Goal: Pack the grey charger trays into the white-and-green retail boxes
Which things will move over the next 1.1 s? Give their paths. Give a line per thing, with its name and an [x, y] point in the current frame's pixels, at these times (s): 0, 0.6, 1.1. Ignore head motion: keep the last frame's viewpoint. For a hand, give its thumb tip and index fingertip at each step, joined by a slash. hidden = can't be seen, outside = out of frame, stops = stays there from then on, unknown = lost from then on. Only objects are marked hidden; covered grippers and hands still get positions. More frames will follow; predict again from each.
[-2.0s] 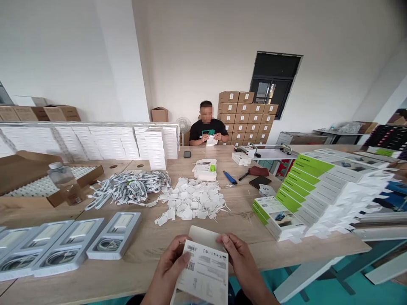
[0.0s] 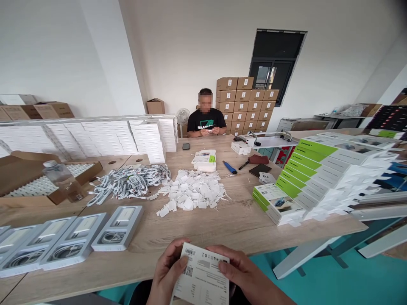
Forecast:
white-and-green retail box: [202, 281] [210, 235] [272, 196]
left hand: [186, 253]/[188, 242] [200, 233]/[190, 219] [173, 230]/[167, 216]
right hand: [220, 260]/[207, 248] [220, 268]/[214, 217] [274, 203]/[275, 187]

